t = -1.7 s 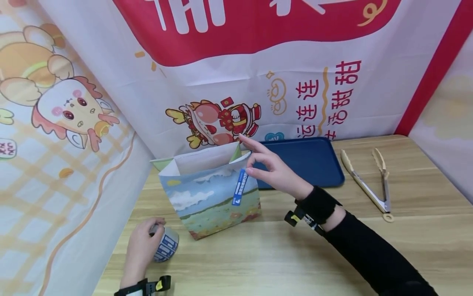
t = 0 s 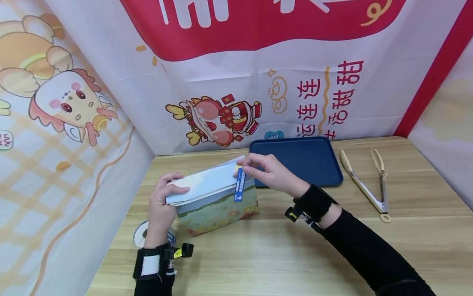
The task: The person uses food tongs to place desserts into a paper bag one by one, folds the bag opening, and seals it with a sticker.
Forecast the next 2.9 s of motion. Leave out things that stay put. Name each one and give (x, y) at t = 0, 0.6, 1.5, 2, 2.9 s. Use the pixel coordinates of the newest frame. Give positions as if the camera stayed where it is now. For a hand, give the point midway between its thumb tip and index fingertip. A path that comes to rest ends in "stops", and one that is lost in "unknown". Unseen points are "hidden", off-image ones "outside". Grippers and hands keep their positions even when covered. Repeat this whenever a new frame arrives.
blue rectangular sticker: (240, 184) (224, 195) (214, 195) stops
right hand: (240, 170) (220, 181) (208, 181) (207, 181) (211, 194)

